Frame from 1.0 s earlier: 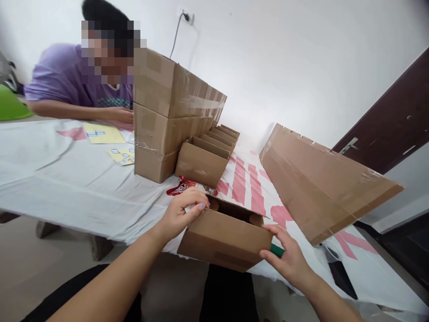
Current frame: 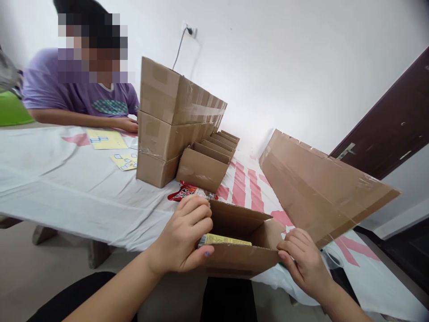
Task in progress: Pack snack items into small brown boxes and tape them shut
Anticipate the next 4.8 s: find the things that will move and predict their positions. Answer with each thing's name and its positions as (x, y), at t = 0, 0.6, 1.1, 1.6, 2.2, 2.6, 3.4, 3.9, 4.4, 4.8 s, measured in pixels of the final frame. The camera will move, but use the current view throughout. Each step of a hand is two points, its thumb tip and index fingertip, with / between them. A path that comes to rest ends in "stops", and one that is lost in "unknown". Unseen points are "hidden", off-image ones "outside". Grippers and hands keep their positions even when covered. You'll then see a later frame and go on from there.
small brown cardboard box: (238, 241) (248, 248) (250, 250) (247, 249) (249, 244) (236, 229) (236, 229) (210, 240) (183, 251) (185, 216)
yellow snack box: (227, 241) (233, 249) (230, 242) (235, 232) (262, 216) (249, 174) (291, 173) (281, 210) (271, 253) (245, 231)
left hand: (215, 246)/(210, 241) (217, 248)/(215, 244) (222, 244)/(221, 243) (221, 236)/(222, 233) (216, 231)/(224, 211) (240, 163)/(228, 148) (200, 186)/(216, 174) unknown
right hand: (283, 251)/(278, 253) (259, 265)/(240, 236) (257, 263)/(235, 246) (249, 247)/(239, 227) (278, 209)/(268, 198) (267, 159)/(259, 159) (291, 179)/(281, 176) unknown

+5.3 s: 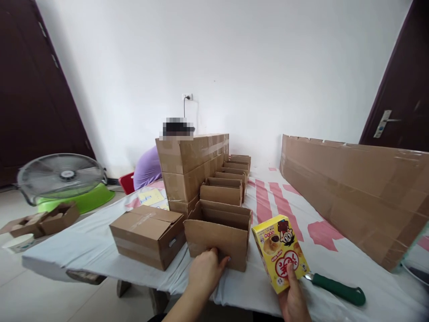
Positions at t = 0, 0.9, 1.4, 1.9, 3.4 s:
small brown cardboard box: (218, 234) (215, 220) (215, 220) (217, 214) (217, 212)
yellow snack box: (281, 253) (215, 255) (217, 247) (219, 243) (213, 240)
right hand: (289, 261)/(292, 252) (228, 269)/(241, 239) (229, 266)/(239, 241) (236, 264)/(239, 244) (230, 274)/(228, 265)

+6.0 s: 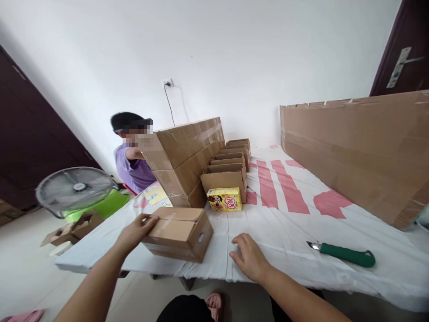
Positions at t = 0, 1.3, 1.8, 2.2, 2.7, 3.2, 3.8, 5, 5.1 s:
green utility knife: (343, 254) (320, 240) (243, 217) (228, 222) (285, 218) (307, 230) (324, 231) stops
small brown taped box: (178, 233) (243, 237) (249, 244) (248, 247) (249, 238) (249, 236) (248, 236) (246, 236) (245, 236)
left hand: (158, 215)/(152, 219) (214, 221)/(216, 213) (216, 226)/(220, 212) (215, 228)/(219, 212) (215, 226)/(219, 212) (217, 224)/(219, 212) stops
right hand: (233, 251)/(232, 244) (323, 243)/(315, 233) (251, 218)/(239, 209) (233, 220)/(228, 221) (296, 217)/(283, 217) (311, 235)/(301, 230) (288, 245)/(288, 243) (357, 198)/(360, 192) (354, 198)/(354, 196)

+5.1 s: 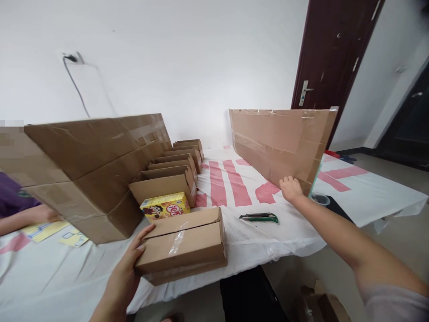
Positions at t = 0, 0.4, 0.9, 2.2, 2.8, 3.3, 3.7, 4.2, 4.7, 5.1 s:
small brown taped box: (182, 244) (186, 244) (185, 250) (188, 240) (181, 251) (178, 255) (176, 256) (177, 254) (184, 247) (184, 247)
left hand: (147, 239)/(154, 224) (143, 243)/(153, 226) (141, 245)/(154, 226) (142, 246)/(153, 227) (141, 251)/(148, 231) (141, 253)/(152, 234) (140, 253)/(151, 234) (141, 252)/(150, 236) stops
right hand: (280, 187)/(280, 185) (216, 210)/(213, 210) (185, 222)/(183, 226) (159, 269)/(158, 266) (185, 225)/(170, 219) (178, 230)/(168, 234) (172, 233)/(169, 240) (184, 242)/(173, 249) (199, 302)/(186, 315) (261, 261)/(251, 254)

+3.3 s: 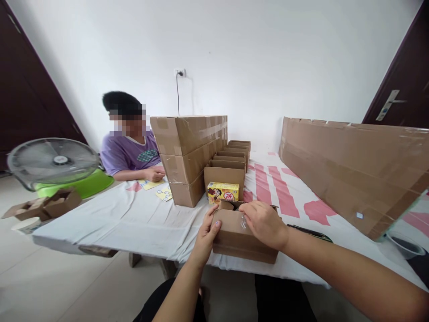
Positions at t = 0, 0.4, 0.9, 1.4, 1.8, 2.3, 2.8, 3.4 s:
small brown taped box: (245, 233) (244, 234) (245, 233) (247, 229) (248, 229) (247, 228) (248, 229) (260, 236)
left hand: (219, 220)/(222, 209) (219, 220)/(222, 209) (219, 219)/(222, 210) (219, 219)/(223, 212) (220, 219)/(222, 210) (219, 219)/(220, 209) (219, 219)/(220, 209) (231, 245)/(230, 245)
right hand: (248, 213)/(240, 214) (245, 214)/(240, 218) (253, 224)/(245, 226) (263, 279)/(254, 283) (313, 277)/(302, 265) (323, 266)/(315, 255) (327, 271)/(320, 261) (295, 234)/(286, 233)

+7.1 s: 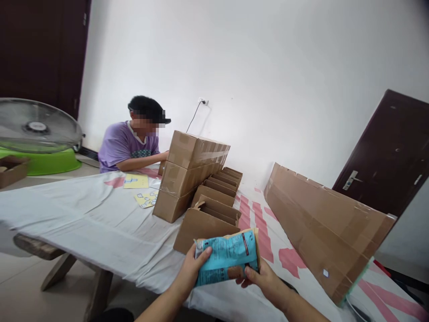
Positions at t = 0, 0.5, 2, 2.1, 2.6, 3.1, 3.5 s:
small brown taped box: (206, 225) (206, 225) (202, 212) (202, 212) (203, 209) (207, 207) (209, 206)
blue snack packet: (227, 257) (228, 237) (191, 252) (191, 252) (193, 249) (200, 244) (203, 239)
left hand: (212, 245)/(212, 244) (211, 222)/(206, 225) (190, 254)/(188, 237) (188, 254)/(186, 237) (192, 250)/(194, 233) (200, 246)/(200, 229) (204, 241)/(202, 225)
right hand: (249, 265)/(240, 256) (237, 248)/(233, 239) (203, 274)/(206, 263) (204, 273)/(205, 264) (206, 272)/(210, 260) (210, 269)/(218, 254) (210, 271)/(214, 256)

